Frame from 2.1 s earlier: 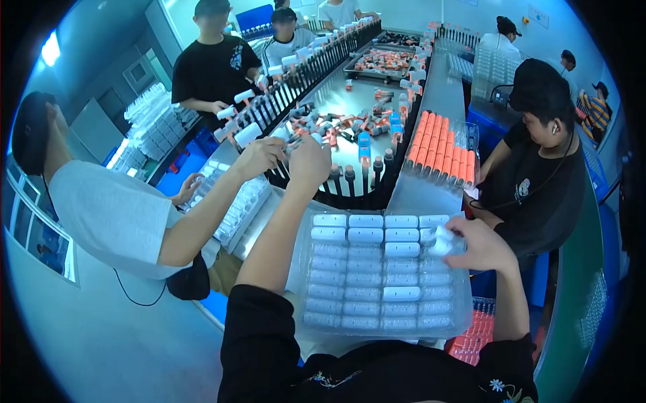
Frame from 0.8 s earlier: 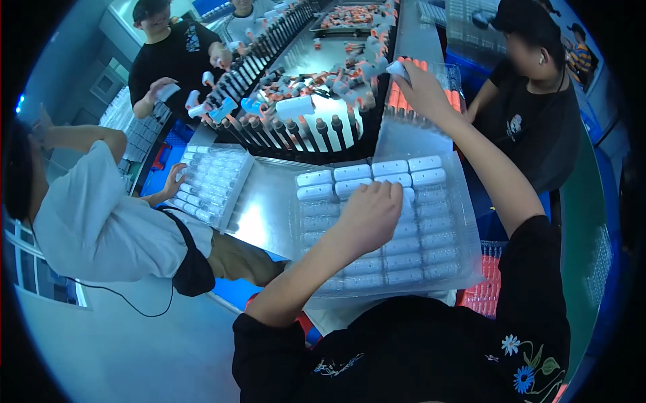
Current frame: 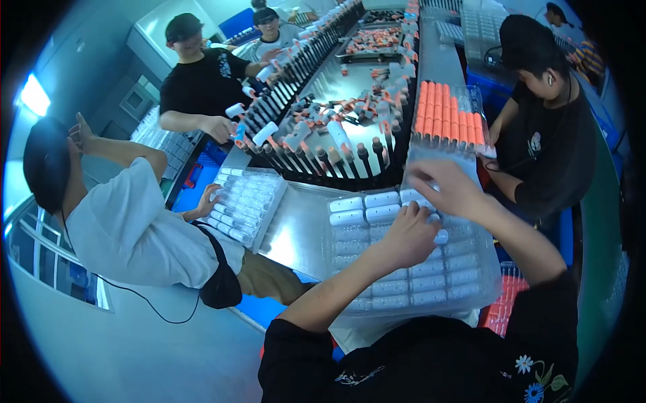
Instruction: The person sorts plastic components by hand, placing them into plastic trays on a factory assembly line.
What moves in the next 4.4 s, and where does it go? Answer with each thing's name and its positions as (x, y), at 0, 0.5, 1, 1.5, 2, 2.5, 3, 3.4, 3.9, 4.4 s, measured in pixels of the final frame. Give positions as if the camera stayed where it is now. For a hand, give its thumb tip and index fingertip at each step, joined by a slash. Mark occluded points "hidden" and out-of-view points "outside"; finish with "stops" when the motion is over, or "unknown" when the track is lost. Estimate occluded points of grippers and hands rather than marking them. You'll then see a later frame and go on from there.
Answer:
white plastic shell: (436, 236) (433, 234) (428, 223) (434, 209) (445, 219) (451, 241) (462, 243) (453, 240) (353, 125) (316, 136)
white plastic shell: (428, 218) (429, 232) (424, 219) (437, 201) (450, 209) (464, 210) (430, 221) (451, 219) (338, 129) hidden
left hand: (431, 247)/(432, 229) (426, 257)/(426, 246) (422, 248)/(429, 234) (429, 215)/(434, 192) (458, 226)/(452, 205) (470, 255)/(462, 223) (440, 256)/(428, 225) (453, 251)/(451, 225) (362, 121)/(346, 136) (331, 153)/(316, 157)
right hand: (413, 184)/(411, 170) (536, 213)/(519, 208) (459, 208)/(462, 184) (439, 237)/(443, 187) (449, 227)/(456, 185) (469, 222)/(451, 205) (462, 240)/(457, 209) (466, 247)/(464, 204) (528, 216)/(521, 211) (489, 202)/(488, 193)

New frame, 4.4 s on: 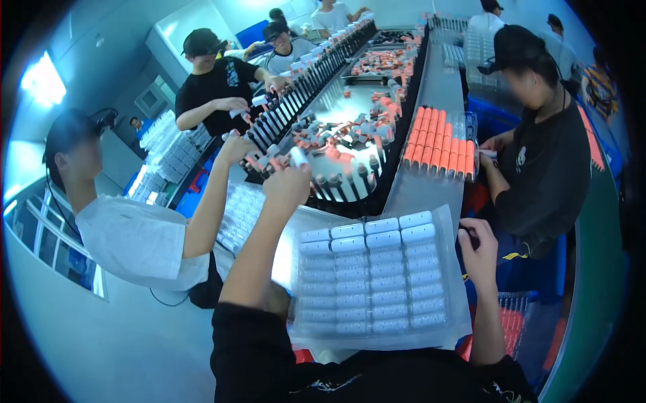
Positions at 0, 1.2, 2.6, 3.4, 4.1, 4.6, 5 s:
pair of white plastic shells: (417, 227) (403, 162) (357, 137) hidden hidden hidden hidden
pair of white plastic shells: (315, 242) (315, 242) (304, 225) (323, 155) (308, 154) hidden hidden
pair of white plastic shells: (383, 233) (383, 233) (383, 233) (374, 234) (404, 157) (330, 149) (362, 130)
left hand: (311, 175)/(299, 177) (286, 162)/(278, 149) (312, 242)/(307, 214) (337, 166)/(310, 154) (307, 173)/(304, 166) (358, 249)/(348, 231) (355, 251)/(357, 220)
right hand: (464, 231)/(464, 222) (406, 174)/(397, 141) (356, 151)/(363, 138) (379, 245)/(377, 226) (401, 143)/(403, 146) (334, 164)/(338, 148) (366, 141)/(358, 124)

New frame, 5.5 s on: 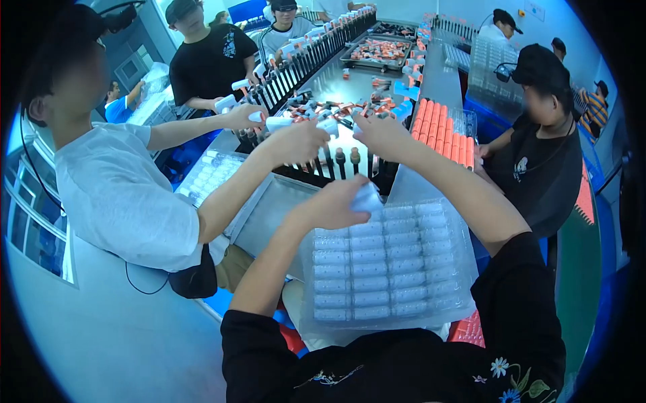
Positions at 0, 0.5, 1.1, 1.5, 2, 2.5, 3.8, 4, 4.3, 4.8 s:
clear plastic tray: (386, 265) (386, 265) (386, 265) (386, 265) (386, 265) (386, 265) (386, 265) (384, 258) (381, 266) (363, 242)
translucent white liner sheet: (388, 270) (388, 270) (388, 270) (388, 270) (388, 270) (388, 270) (388, 270) (387, 262) (386, 273) (377, 248)
pair of white plastic shells: (366, 199) (337, 129) (301, 120) (378, 143) (340, 103) (312, 78) hidden hidden hidden hidden
left hand: (365, 218)/(367, 184) (361, 138)/(338, 133) (316, 125)/(291, 129) (381, 150)/(373, 133) (328, 121)/(317, 111) (321, 83)/(303, 77) (318, 178)/(308, 174) (357, 309)/(359, 275) (305, 288)/(299, 294) (268, 261)/(259, 254)
right hand: (358, 137)/(359, 119) (424, 222)/(423, 207) (442, 258)/(440, 239) (477, 250)/(478, 230) (470, 268)/(472, 247) (475, 259)/(477, 239) (481, 252)/(485, 241) (468, 260)/(468, 262) (473, 249)/(464, 251) (480, 304)/(504, 249)

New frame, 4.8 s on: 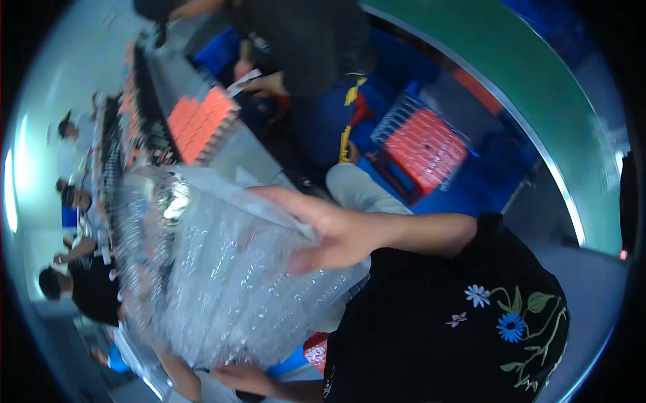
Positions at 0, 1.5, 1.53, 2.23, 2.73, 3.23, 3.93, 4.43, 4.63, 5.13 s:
clear plastic tray: (237, 277) (424, 152) (423, 152) (433, 158) (437, 153) (423, 158) (423, 158) (423, 158) (423, 158) hidden
translucent white liner sheet: (252, 262) (490, 140) (490, 141) (452, 105) (452, 108) (435, 95) hidden hidden hidden hidden
pair of white plastic shells: hidden hidden hidden hidden hidden hidden (321, 244) (321, 236) (322, 235) (186, 263)
left hand: (219, 362)/(215, 361) (382, 126)/(380, 127) (381, 126)/(379, 127) (389, 144)/(389, 137) (391, 144)/(392, 141) (408, 149)/(405, 144) (336, 245)/(317, 240) (336, 239)/(311, 227) (328, 244)/(310, 231) (203, 269)/(167, 249)
right hand: (287, 275)/(240, 199) (476, 133)/(475, 131) (474, 135)/(474, 134) (449, 96)/(448, 93) (453, 111)/(459, 105) (437, 108)/(436, 105) (300, 144)/(299, 141) (250, 137)/(260, 114) (251, 140)/(262, 115) (251, 141)/(260, 119)

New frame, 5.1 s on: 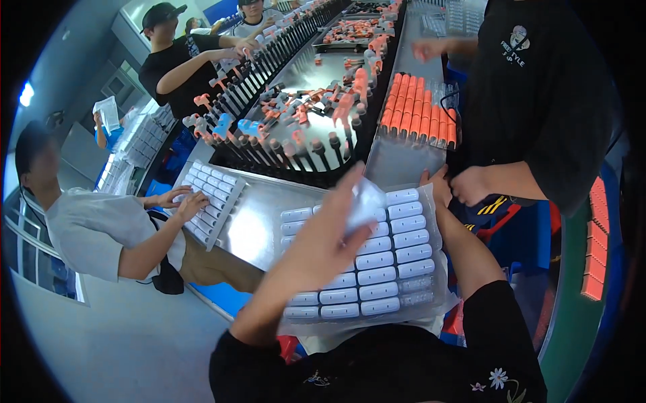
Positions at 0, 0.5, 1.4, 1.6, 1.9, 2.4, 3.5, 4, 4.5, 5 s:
pair of white plastic shells: (363, 205) (355, 73) (291, 129) (308, 109) (352, 106) hidden hidden hidden hidden hidden
pair of white plastic shells: (378, 299) (378, 299) (378, 299) (378, 299) (378, 299) (378, 299) (366, 187) (315, 114) (276, 107) (305, 124)
left hand: (373, 227)/(361, 175) (343, 93)/(363, 74) (286, 138)/(267, 130) (309, 120)/(299, 105) (351, 119)/(345, 103) (357, 218)/(346, 204) (372, 209)/(353, 158) (319, 121)/(309, 105) (295, 126)/(284, 122) (320, 138)/(300, 128)

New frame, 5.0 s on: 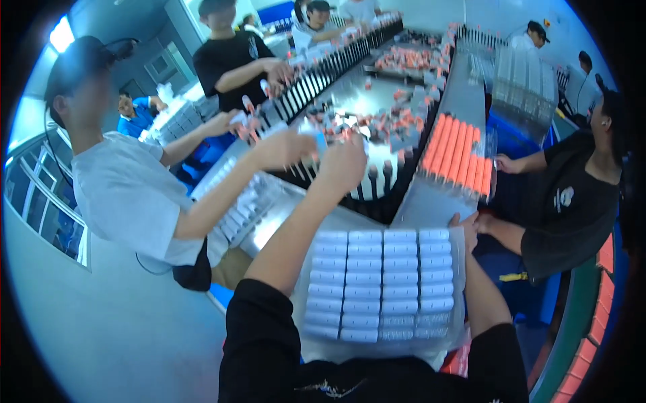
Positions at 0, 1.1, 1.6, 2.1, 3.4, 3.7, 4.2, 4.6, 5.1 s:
pair of white plastic shells: (360, 328) (368, 290) (367, 138) (342, 229) (391, 123) (396, 145) (401, 123) (394, 139) (392, 139)
left hand: (369, 160)/(352, 146) (366, 309)/(374, 271) (377, 147)/(369, 134) (340, 216)/(358, 199) (406, 144)/(393, 132) (408, 161)/(399, 158) (407, 148)/(405, 137) (397, 149)/(385, 144) (393, 157)/(388, 137)

